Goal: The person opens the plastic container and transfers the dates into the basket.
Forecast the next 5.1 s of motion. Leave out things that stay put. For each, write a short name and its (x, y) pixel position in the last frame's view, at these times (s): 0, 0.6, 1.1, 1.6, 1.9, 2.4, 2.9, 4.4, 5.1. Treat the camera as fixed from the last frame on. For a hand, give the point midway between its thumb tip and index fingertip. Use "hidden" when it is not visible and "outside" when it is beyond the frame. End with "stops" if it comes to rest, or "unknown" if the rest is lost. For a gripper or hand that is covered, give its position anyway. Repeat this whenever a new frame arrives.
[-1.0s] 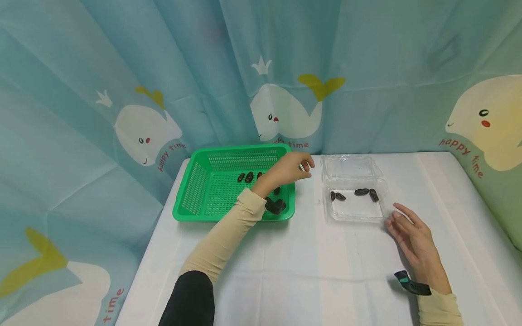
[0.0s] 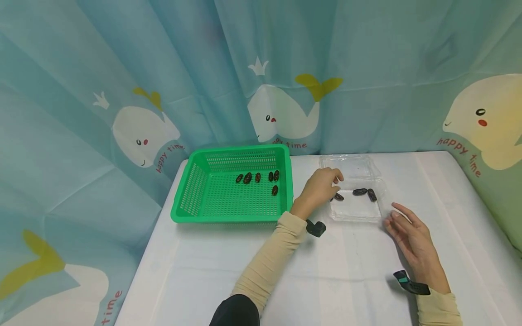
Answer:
dark brown date: hidden hidden hidden hidden hidden (339, 182) (347, 181) (294, 165) (277, 182)
left hand: (342, 184) (344, 194) (342, 197) (347, 198) (348, 193) (343, 179) (346, 175) (293, 164) (280, 181)

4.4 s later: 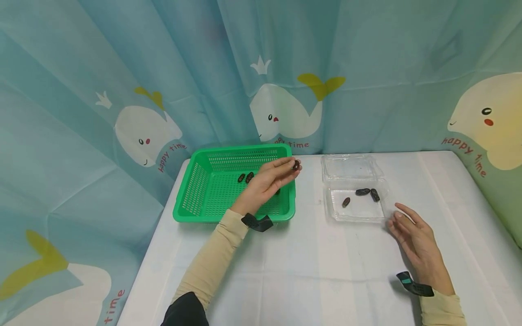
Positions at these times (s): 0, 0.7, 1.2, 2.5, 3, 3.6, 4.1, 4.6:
dark brown date: (296, 165) (279, 182) (272, 183) (268, 185) stops
left hand: (295, 164) (282, 180) (274, 185) (270, 191) (272, 180) (290, 176) (316, 185) (342, 195)

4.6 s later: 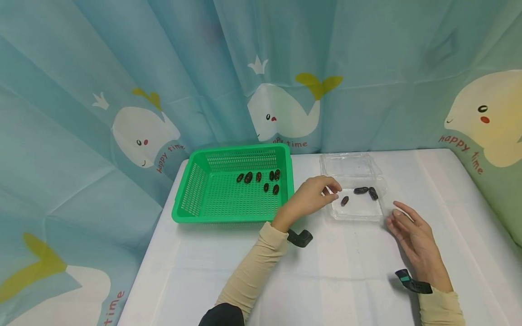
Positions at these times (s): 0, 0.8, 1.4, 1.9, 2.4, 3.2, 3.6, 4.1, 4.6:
dark brown date: (345, 201) hidden hidden hidden hidden (358, 205) (350, 203) (324, 188) (299, 185)
left hand: (340, 194) (353, 195) (351, 203) (351, 203) (354, 202) (359, 205) (351, 202) (322, 186) (300, 183)

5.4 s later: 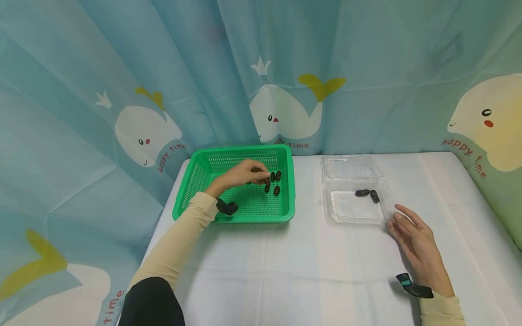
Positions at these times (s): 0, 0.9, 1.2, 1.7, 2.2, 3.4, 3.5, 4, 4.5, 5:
dark brown date: (268, 180) (258, 188) stops
left hand: (268, 178) (259, 190) (259, 190) (259, 191) (261, 187) (299, 175) (305, 178) (341, 189) (359, 192) (368, 193)

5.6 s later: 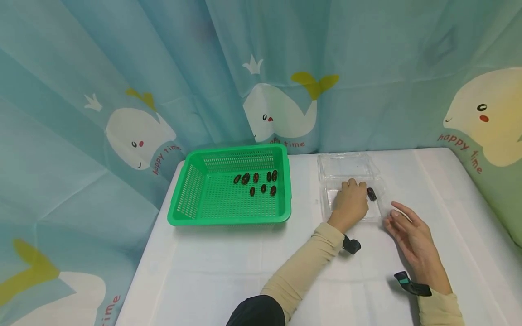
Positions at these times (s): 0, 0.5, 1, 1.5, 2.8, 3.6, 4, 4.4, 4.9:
dark brown date: hidden hidden (368, 192) (364, 189) (326, 181) (270, 176) (256, 178) (247, 180) (245, 188)
left hand: (364, 195) (365, 198) (368, 194) (367, 190) (328, 179) (271, 174) (256, 176) (248, 177) (245, 183)

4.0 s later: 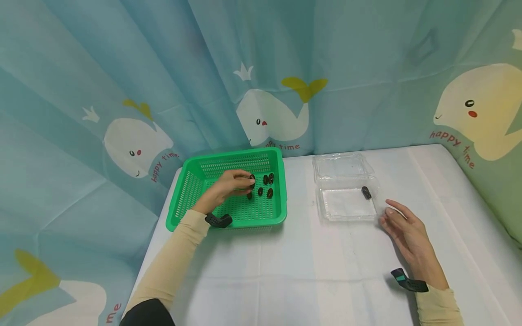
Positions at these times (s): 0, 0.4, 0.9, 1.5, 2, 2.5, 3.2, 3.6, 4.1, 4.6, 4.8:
dark brown date: (252, 181) (243, 183) (242, 191) stops
left hand: (252, 179) (245, 181) (242, 187) (241, 192) (238, 193) (253, 177) (315, 183) (342, 187) (361, 192) (368, 195) (368, 196)

